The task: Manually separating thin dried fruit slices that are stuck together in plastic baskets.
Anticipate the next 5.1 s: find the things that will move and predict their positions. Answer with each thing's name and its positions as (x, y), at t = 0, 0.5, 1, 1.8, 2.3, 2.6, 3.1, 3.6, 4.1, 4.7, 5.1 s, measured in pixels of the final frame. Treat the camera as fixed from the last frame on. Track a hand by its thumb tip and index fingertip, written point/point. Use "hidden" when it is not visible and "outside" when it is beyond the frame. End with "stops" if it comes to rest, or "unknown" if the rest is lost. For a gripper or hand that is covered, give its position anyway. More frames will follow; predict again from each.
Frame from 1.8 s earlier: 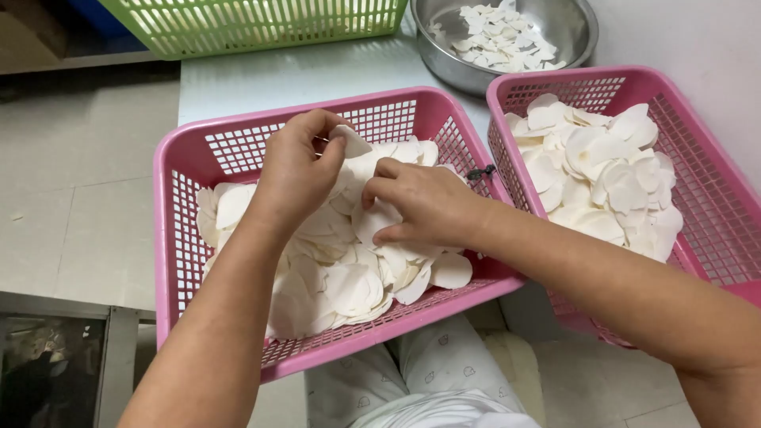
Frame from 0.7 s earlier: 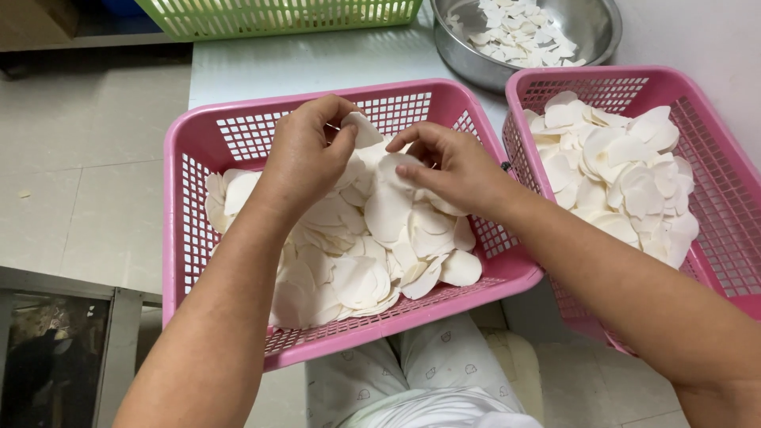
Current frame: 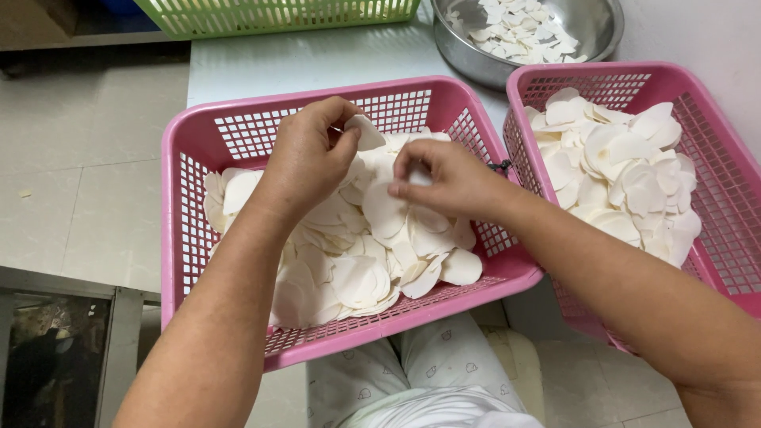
small stack of white dried slices: (364, 131) (397, 155) (489, 116) hidden hidden hidden hidden hidden hidden hidden hidden
small white slice fragment: hidden hidden hidden (361, 197) (393, 157) (413, 128) (416, 140) (411, 140) (408, 141) hidden hidden
white oval dried slice: hidden hidden hidden hidden hidden hidden hidden hidden (384, 176) (367, 143) (396, 160)
left hand: (351, 135)/(362, 121) (374, 153)/(380, 127) (348, 223)/(356, 206) (352, 208)/(361, 195) (379, 158)/(382, 154) (371, 188)/(378, 175) (376, 179)/(376, 179) (377, 229)/(382, 190) (373, 174)/(372, 170) (355, 140)/(360, 130) (384, 159)/(389, 151)
right hand: (396, 196)/(400, 185) (408, 131)/(396, 118) (500, 117)/(479, 80) (453, 188)/(436, 168) (402, 166)/(400, 148) (423, 137)/(416, 116) (421, 150)/(411, 130) (419, 138)/(417, 128) (418, 144)/(411, 131) outside (408, 166)/(389, 133)

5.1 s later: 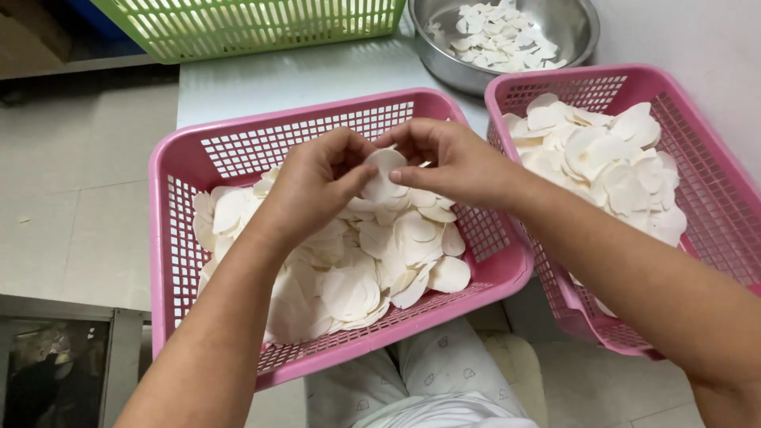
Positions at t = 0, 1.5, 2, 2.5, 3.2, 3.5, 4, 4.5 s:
white oval dried slice: (384, 174) (382, 189) (394, 206) hidden hidden hidden hidden hidden
small white slice fragment: hidden hidden hidden hidden (380, 158) (407, 179) hidden hidden
left hand: (372, 173)/(377, 165) (367, 190)/(368, 204) (370, 187)/(373, 190) (383, 183)/(384, 184) (368, 174)/(364, 168) (398, 197)/(391, 185) (403, 222)/(412, 201) (385, 234)/(401, 227)
right hand: (396, 180)/(377, 147) (421, 210)/(404, 199) (418, 202)/(397, 181) (420, 190)/(409, 141) (409, 209)/(394, 180) (410, 188)/(404, 170) outside (474, 43)/(467, 12)

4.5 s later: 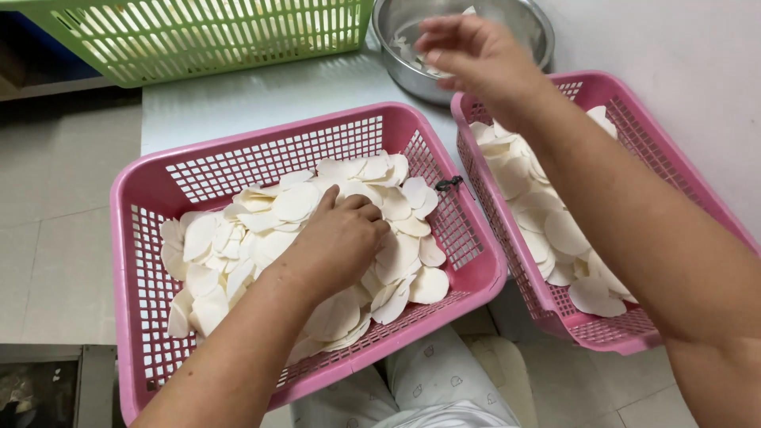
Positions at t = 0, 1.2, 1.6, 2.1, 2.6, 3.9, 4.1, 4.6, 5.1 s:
stack of round white dried slices: hidden (310, 161) (314, 157) (308, 156) (299, 152) (289, 150) stops
left hand: (362, 250)/(378, 241) (307, 161)/(312, 148) (319, 162)/(309, 147) (305, 163)/(302, 147) (294, 158)/(294, 142) (308, 156)/(286, 129) (307, 156)/(286, 128) (307, 159)/(287, 132) (304, 158)/(291, 133)
right hand: (433, 60)/(425, 31) (364, 164)/(359, 151) (354, 134)/(342, 129) (368, 187)/(354, 170) (366, 142)/(357, 132) (370, 186)/(351, 168) (364, 180)/(351, 162) (359, 171)/(350, 161) (422, 56)/(418, 42)

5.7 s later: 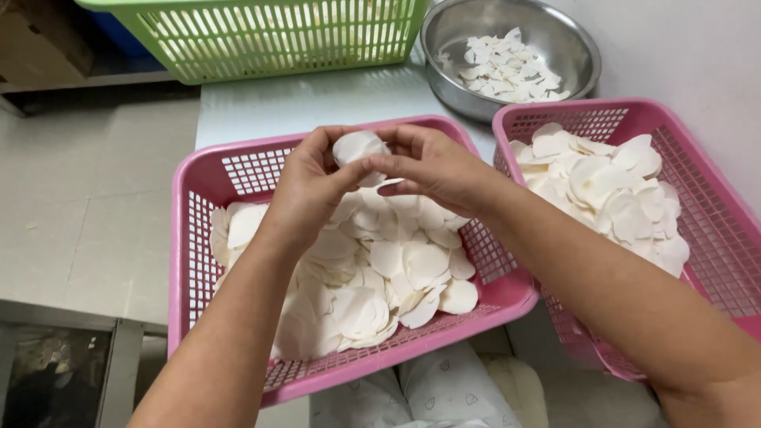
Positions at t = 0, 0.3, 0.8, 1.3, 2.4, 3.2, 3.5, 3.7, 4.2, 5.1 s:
stack of round white dried slices: (360, 155) (379, 165) (609, 173) hidden hidden hidden hidden hidden hidden hidden
clump of white dried slices: hidden hidden hidden hidden hidden (379, 187) (374, 185) (364, 181) stops
left hand: (375, 162)/(358, 135) (381, 169)/(373, 129) (347, 211)/(344, 189) (356, 214)/(352, 182) (327, 170)/(328, 156) (377, 191)/(365, 165) (385, 201)/(370, 167) (377, 182)/(365, 169) (356, 169)/(367, 152) (345, 189)/(364, 156)
right hand: (370, 162)/(363, 138) (385, 157)/(383, 148) (611, 162)/(598, 153) (473, 206)/(459, 182) (383, 202)/(375, 182) (387, 183)/(387, 163) (381, 180)/(379, 163) (379, 219)/(369, 165) (383, 182)/(378, 154) (412, 170)/(406, 141)

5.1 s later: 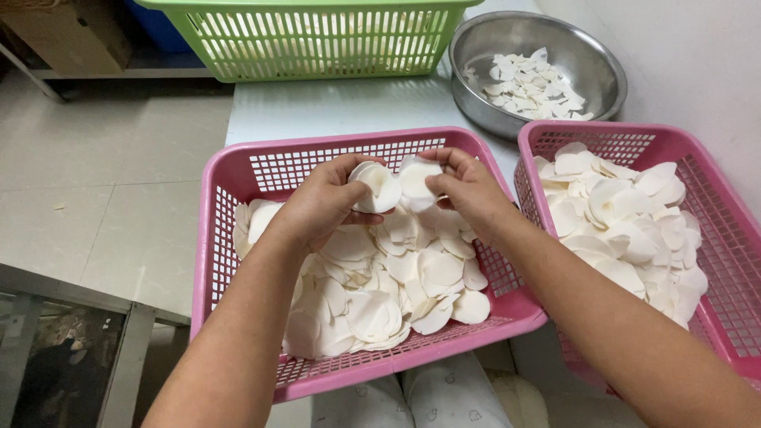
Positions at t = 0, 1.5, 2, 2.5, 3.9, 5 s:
clump of white dried slices: (376, 188) (386, 190) (379, 198) (379, 192) (346, 170) (349, 168)
left hand: (359, 197)/(379, 164) (387, 188)/(394, 163) (379, 196)/(386, 173) (381, 190)/(387, 165) (343, 174)/(343, 143) (344, 177)/(349, 143)
right hand: (427, 181)/(422, 153) (425, 344)/(417, 334) unknown

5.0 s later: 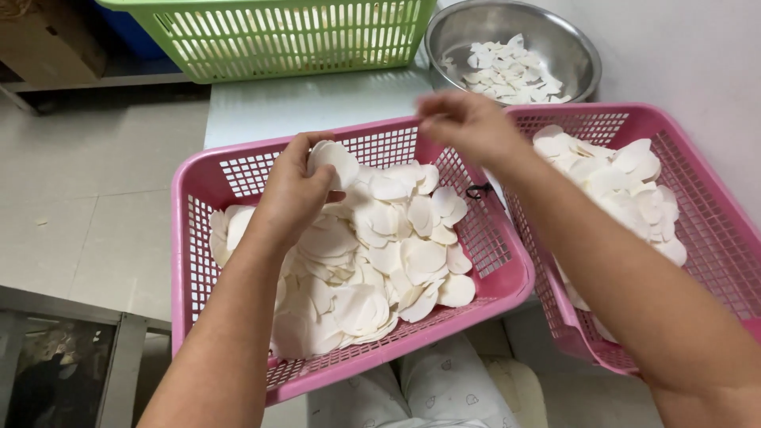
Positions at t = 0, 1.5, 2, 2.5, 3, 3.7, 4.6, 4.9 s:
clump of white dried slices: (333, 164) (334, 169) (332, 165) (359, 176) (361, 183) (358, 176) (390, 160) (552, 128)
left hand: (329, 174)/(332, 139) (336, 171)/(333, 139) (329, 163)/(327, 141) (362, 181)/(356, 153) (369, 174)/(365, 163) (357, 168)/(359, 157) (354, 149)/(354, 134) (353, 186)/(339, 169)
right hand: (429, 131)/(426, 108) (396, 207)/(389, 188) (394, 156)/(389, 153) (393, 168)/(383, 149) (375, 187)/(375, 160) (538, 14)/(540, 0) (397, 167)/(384, 127) (562, 140)/(554, 108)

